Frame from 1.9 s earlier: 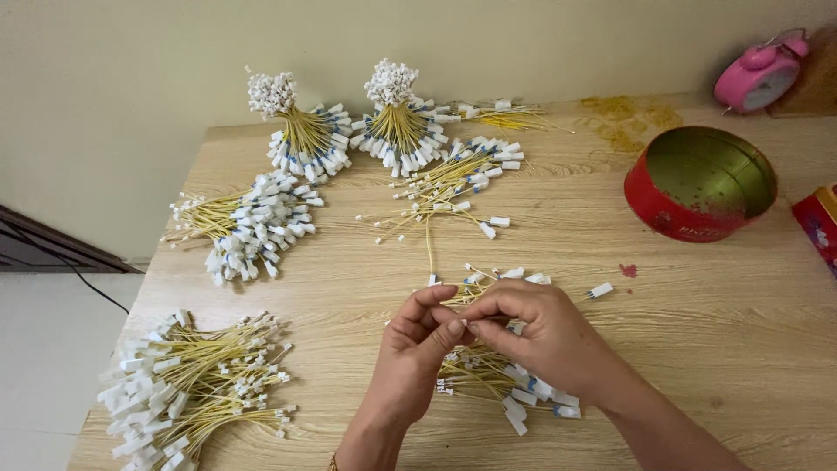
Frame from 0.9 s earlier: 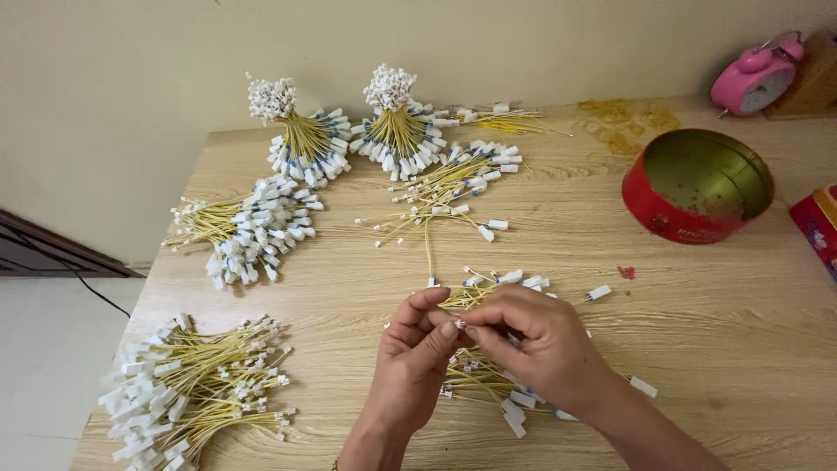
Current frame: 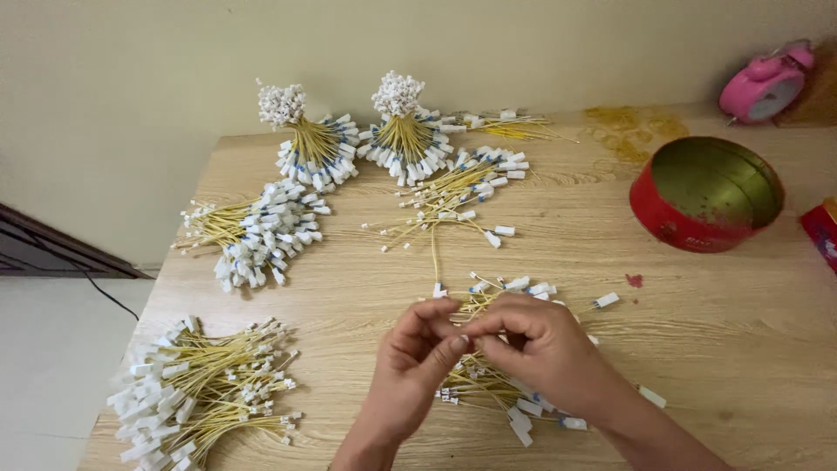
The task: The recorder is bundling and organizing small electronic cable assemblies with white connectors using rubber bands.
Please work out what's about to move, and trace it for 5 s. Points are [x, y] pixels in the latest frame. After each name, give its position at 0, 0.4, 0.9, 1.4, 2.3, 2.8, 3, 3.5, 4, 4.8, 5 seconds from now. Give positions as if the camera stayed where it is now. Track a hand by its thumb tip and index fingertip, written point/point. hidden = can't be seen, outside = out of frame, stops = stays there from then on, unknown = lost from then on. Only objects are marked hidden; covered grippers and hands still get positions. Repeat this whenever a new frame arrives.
yellow wire with white connectors: hidden hidden hidden [425, 185] [483, 304] [489, 313] [491, 315] [485, 323] [461, 328] hidden hidden
yellow wire with white connectors: hidden hidden hidden hidden hidden hidden hidden hidden hidden [412, 205] [395, 211]
left hand: [460, 341]/[455, 307] [403, 298]/[407, 281] [424, 210]/[421, 213] [419, 168]/[420, 161] [469, 297]/[472, 285] [481, 316]/[481, 291] [483, 320]/[481, 290] [475, 319]/[472, 288] [446, 310]/[457, 296] [377, 200]/[379, 197] [347, 211]/[350, 210]
right hand: [482, 344]/[469, 337] [467, 341]/[455, 326] [677, 313]/[680, 303] [633, 307]/[636, 301] [516, 323]/[503, 313] [501, 325]/[498, 310] [497, 327]/[498, 313] [499, 334]/[490, 321] [479, 340]/[472, 330] [665, 307]/[648, 295] [695, 305]/[691, 294]

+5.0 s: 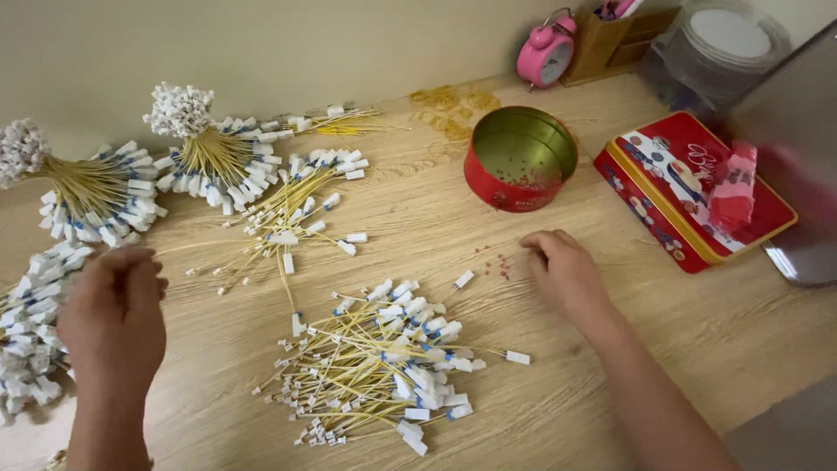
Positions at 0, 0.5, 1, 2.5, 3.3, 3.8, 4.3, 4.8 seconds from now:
yellow wire with white connectors: [216, 246] [272, 353] [332, 352] [324, 360] [314, 376] hidden hidden hidden
yellow wire with white connectors: hidden hidden hidden hidden hidden hidden [297, 180] [270, 207]
left hand: [143, 265]/[149, 262] [226, 349]/[241, 345] [311, 364]/[317, 345] [322, 366]/[311, 337] [318, 389]/[313, 358] [270, 194]/[265, 185] [278, 186]/[281, 180] [236, 225]/[232, 222]
right hand: [531, 254]/[527, 245] [497, 272]/[497, 265] [487, 271]/[494, 266] [330, 364]/[326, 354] [330, 384]/[323, 379] [512, 282]/[506, 267] [501, 278]/[502, 271] [490, 275]/[497, 272]

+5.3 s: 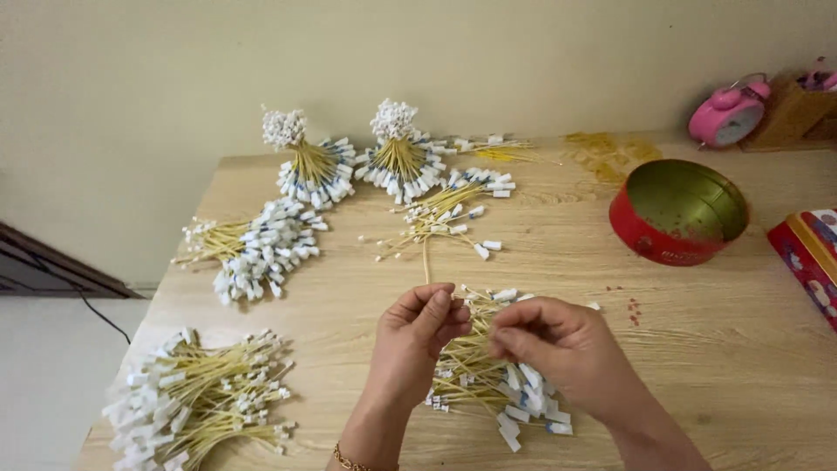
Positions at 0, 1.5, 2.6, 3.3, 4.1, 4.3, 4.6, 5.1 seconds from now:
yellow wire with white connectors: [463, 304] [456, 339] hidden hidden hidden hidden hidden hidden
yellow wire with white connectors: [455, 238] [455, 238] [455, 238] [440, 216] [450, 263] [468, 294] [474, 317] [479, 324]
left hand: [442, 296]/[450, 292] [445, 339]/[445, 313] [426, 215]/[424, 215] [413, 216]/[408, 209] [433, 266]/[437, 254] [449, 294]/[454, 285] [457, 312]/[462, 304] [470, 329]/[466, 304]
right hand: [512, 331]/[502, 320] [472, 349]/[460, 338] [669, 321]/[669, 310] [611, 293]/[615, 288] [552, 318]/[538, 312] [508, 340]/[499, 334] [510, 334]/[497, 328] [490, 333]/[488, 319]

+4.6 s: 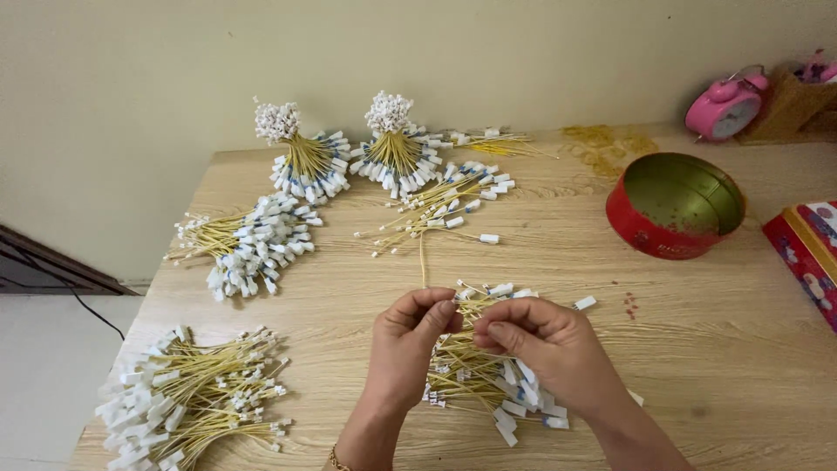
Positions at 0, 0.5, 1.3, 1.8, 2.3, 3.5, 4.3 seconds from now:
yellow wire with white connectors: [464, 310] [468, 317] [454, 335] hidden hidden hidden hidden
yellow wire with white connectors: hidden hidden hidden hidden [410, 205] [474, 295] [477, 315]
left hand: [447, 306]/[452, 297] [459, 322]/[456, 298] [447, 337]/[445, 309] [386, 264]/[382, 254] [387, 211]/[383, 209] [457, 291]/[459, 281] [471, 320]/[467, 295]
right hand: [500, 326]/[486, 321] [479, 325]/[477, 312] [469, 344]/[460, 335] [488, 318]/[477, 305] [647, 291]/[651, 285] [520, 315]/[511, 303] [486, 319]/[486, 307]

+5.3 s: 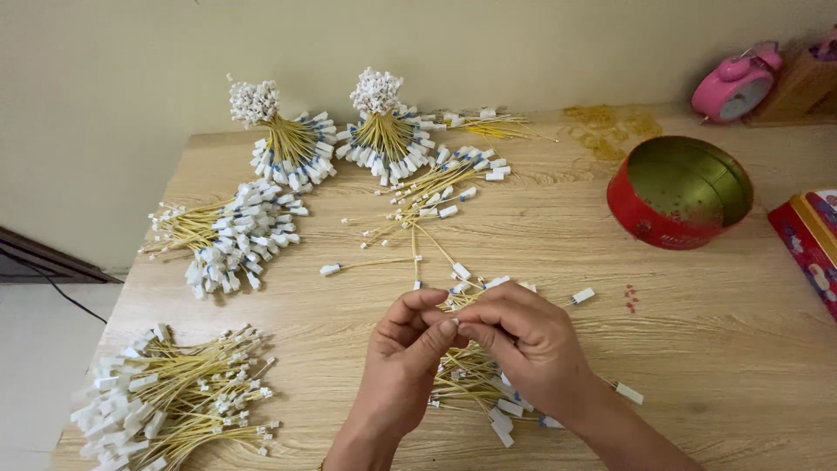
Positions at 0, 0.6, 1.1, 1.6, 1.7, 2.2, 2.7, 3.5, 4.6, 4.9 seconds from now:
yellow wire with white connectors: [369, 264] [369, 264] [369, 264] [411, 236] hidden hidden hidden [443, 312] [451, 317] [444, 334]
left hand: [447, 324]/[444, 297] [444, 342]/[440, 309] [407, 267]/[405, 250] [405, 238]/[396, 239] [381, 229]/[370, 228] [271, 252]/[275, 248] [416, 282]/[421, 273] [437, 308]/[432, 287] [448, 322]/[444, 293] [438, 333]/[430, 294]
right hand: [464, 331]/[464, 318] [464, 342]/[458, 335] [554, 285]/[545, 270] [652, 292]/[656, 286] [647, 292]/[652, 287] [639, 281]/[642, 286] [628, 277]/[634, 276] [475, 320]/[465, 307] [461, 325]/[462, 315] [464, 339]/[452, 329]

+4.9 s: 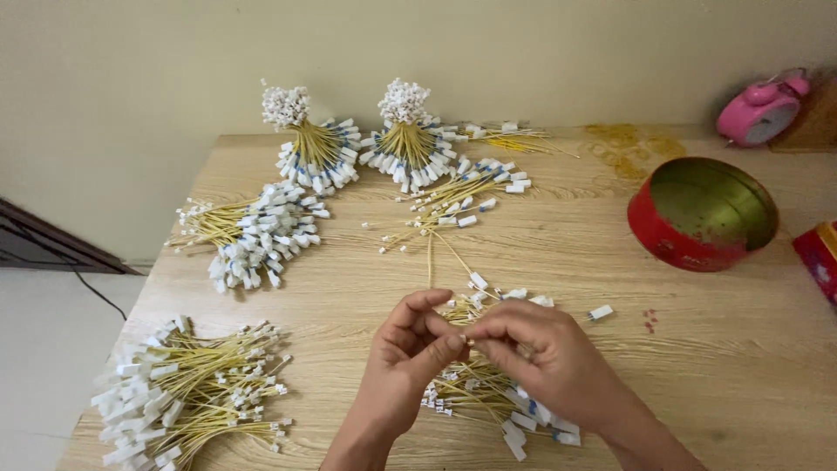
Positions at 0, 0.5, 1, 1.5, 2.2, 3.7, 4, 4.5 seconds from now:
yellow wire with white connectors: [430, 264] [430, 264] [430, 264] [429, 263] [395, 241] hidden [476, 251] [485, 317]
left hand: [456, 339]/[449, 298] [414, 297]/[419, 282] [408, 220]/[411, 210] [433, 240]/[419, 240] [413, 212]/[407, 203] [350, 243]/[348, 236] [422, 275]/[425, 265] [471, 318]/[470, 292]
right hand: [483, 345]/[471, 335] [469, 355]/[458, 341] [656, 326]/[653, 311] [687, 348]/[686, 338] [657, 315]/[663, 309] [575, 292]/[568, 279] [518, 298]/[517, 291] [499, 329]/[494, 315]

